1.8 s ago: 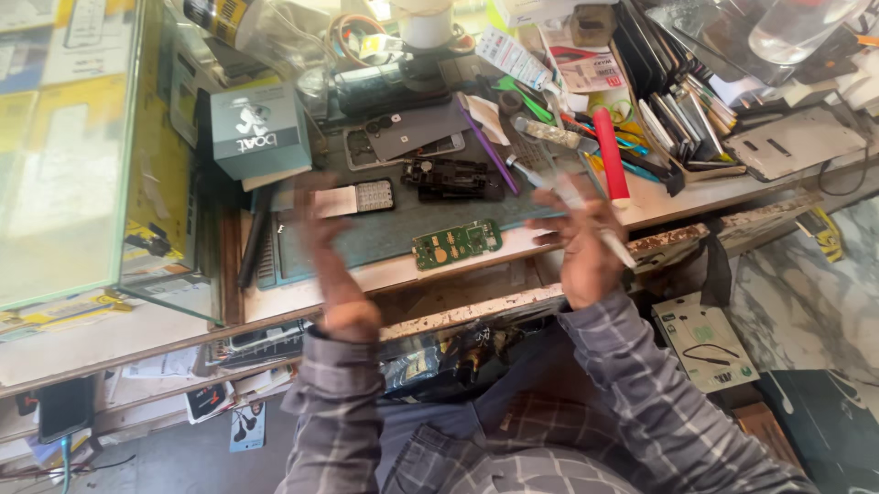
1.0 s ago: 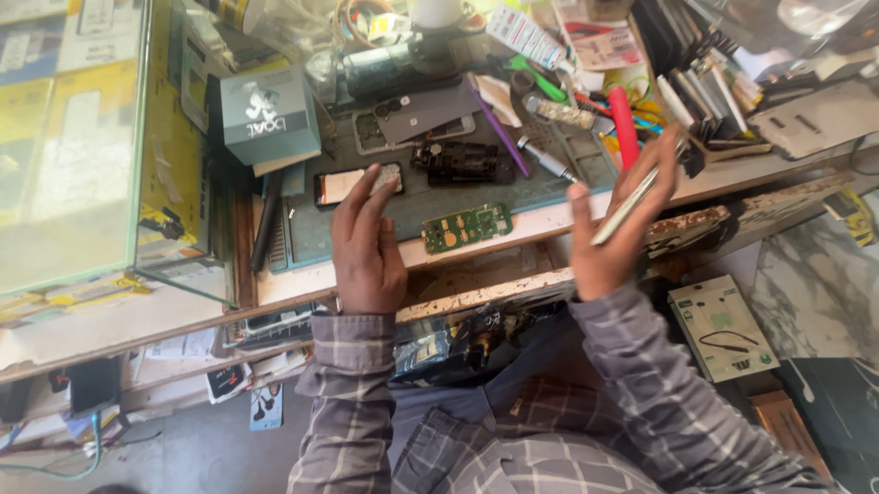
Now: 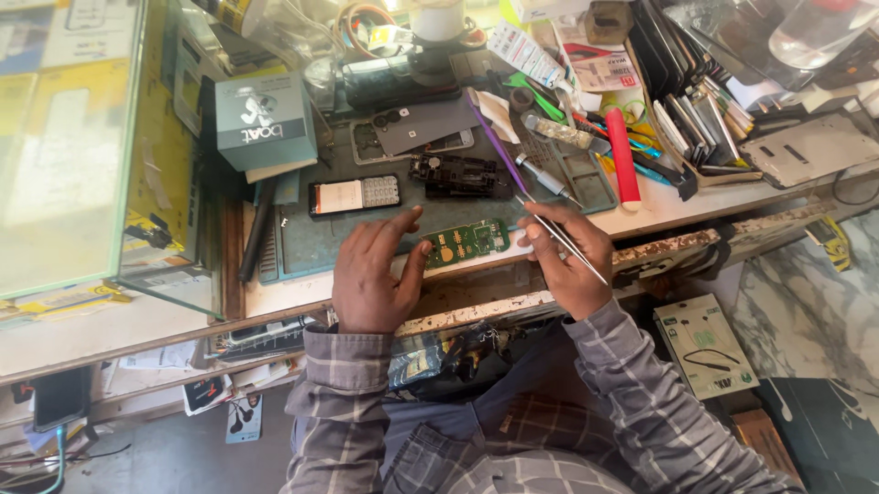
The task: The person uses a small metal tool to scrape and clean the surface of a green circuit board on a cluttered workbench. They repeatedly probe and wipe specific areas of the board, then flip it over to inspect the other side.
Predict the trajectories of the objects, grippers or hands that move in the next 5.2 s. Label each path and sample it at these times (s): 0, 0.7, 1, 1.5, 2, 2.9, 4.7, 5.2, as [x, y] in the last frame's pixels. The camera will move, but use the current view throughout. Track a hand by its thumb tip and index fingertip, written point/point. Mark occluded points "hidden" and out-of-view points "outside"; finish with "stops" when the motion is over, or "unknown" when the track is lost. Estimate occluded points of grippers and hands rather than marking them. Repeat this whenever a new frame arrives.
metal tweezers: [563, 240] [546, 241] [542, 252] [538, 259] [532, 261] [524, 262] stops
left hand: [425, 244]/[416, 206] [452, 268]/[426, 211] [444, 266]/[426, 223] [437, 264]/[423, 227] stops
right hand: [533, 229]/[530, 206] [514, 235]/[523, 224] [509, 242]/[518, 237] [505, 248]/[513, 242] [498, 250]/[508, 241] stops

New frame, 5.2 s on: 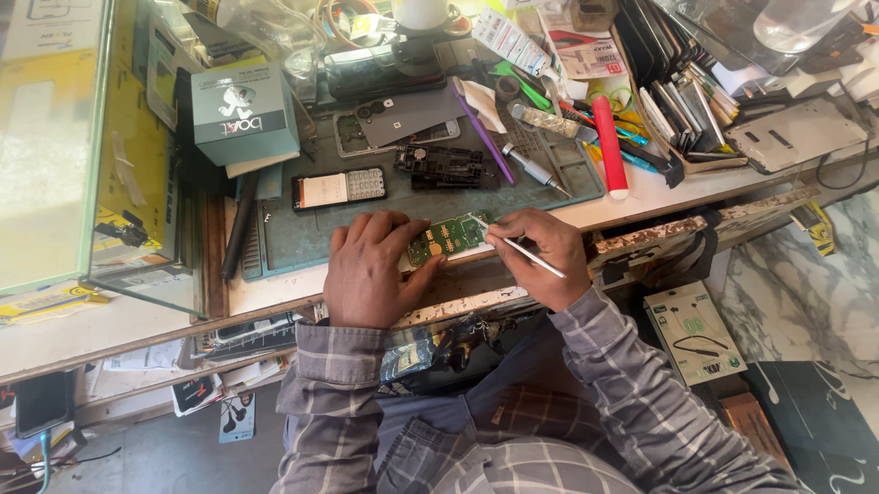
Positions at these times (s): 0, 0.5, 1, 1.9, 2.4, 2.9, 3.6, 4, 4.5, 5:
metal tweezers: [521, 248] [519, 249] [522, 249] [530, 257] [527, 260] [525, 261] [539, 256] [539, 255] [542, 249] [550, 237]
right hand: [492, 240]/[501, 234] [492, 240]/[500, 236] [494, 238]/[503, 235] [497, 251]/[508, 244] [496, 254]/[504, 245] [494, 255]/[506, 246] [504, 248]/[516, 245] [503, 247]/[517, 240] [506, 247]/[512, 235] [517, 244]/[522, 224]

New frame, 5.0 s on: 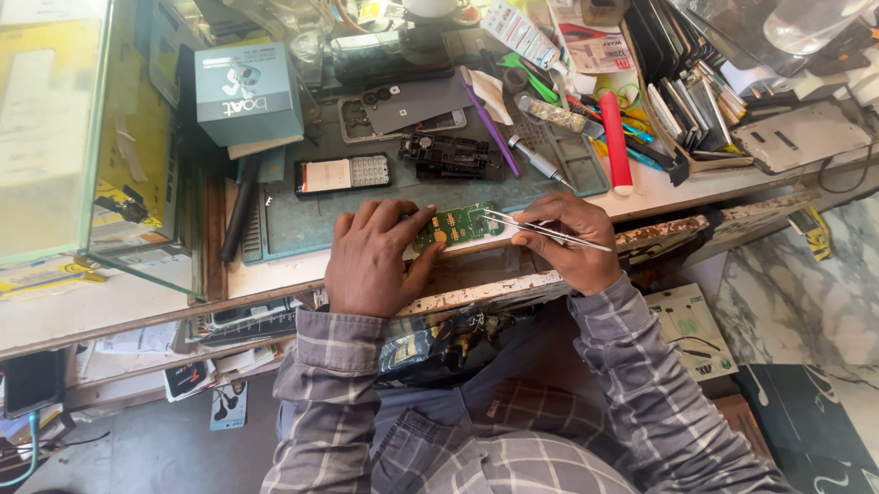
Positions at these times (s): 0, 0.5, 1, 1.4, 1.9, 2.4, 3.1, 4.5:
metal tweezers: [548, 232] [551, 203] [547, 207] [545, 206] [546, 208] [543, 209] [545, 204] [558, 211]
right hand: [515, 238]/[521, 218] [519, 221]/[517, 208] [511, 227]/[509, 212] [510, 224]/[507, 213] [513, 224]/[511, 214] [510, 226]/[508, 213] [510, 223]/[505, 213] [529, 215]/[528, 204]

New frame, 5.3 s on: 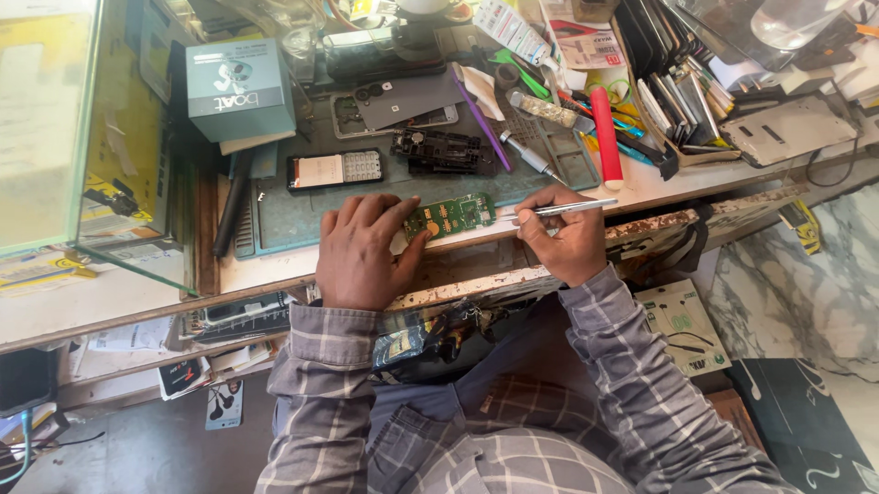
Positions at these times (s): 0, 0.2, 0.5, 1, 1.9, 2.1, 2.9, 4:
metal tweezers: [555, 210] [550, 211] [547, 212] [556, 208] [547, 207] [547, 208] [505, 177] [535, 191]
right hand: [521, 213]/[524, 212] [517, 217]/[519, 215] [514, 219]/[517, 217] [519, 212]/[521, 211] [516, 209]/[517, 207] [515, 209]/[516, 207] [485, 198]/[492, 199] [499, 202]/[498, 194]

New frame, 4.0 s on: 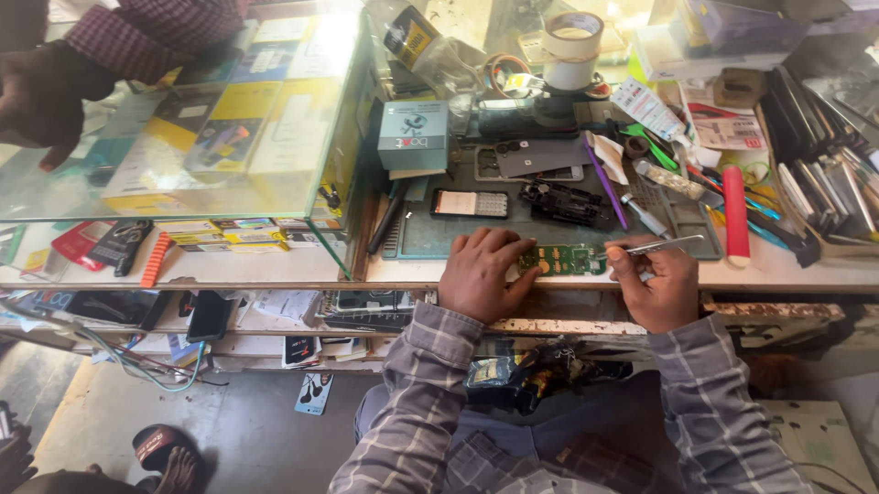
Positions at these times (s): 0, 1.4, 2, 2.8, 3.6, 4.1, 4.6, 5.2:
left hand: [537, 270]/[529, 241] [533, 267]/[526, 238] [534, 268]/[527, 237] [539, 270]/[530, 239] [540, 271]/[534, 236] [535, 261]/[521, 215] [362, 172]/[256, 137] [551, 277]/[508, 201]

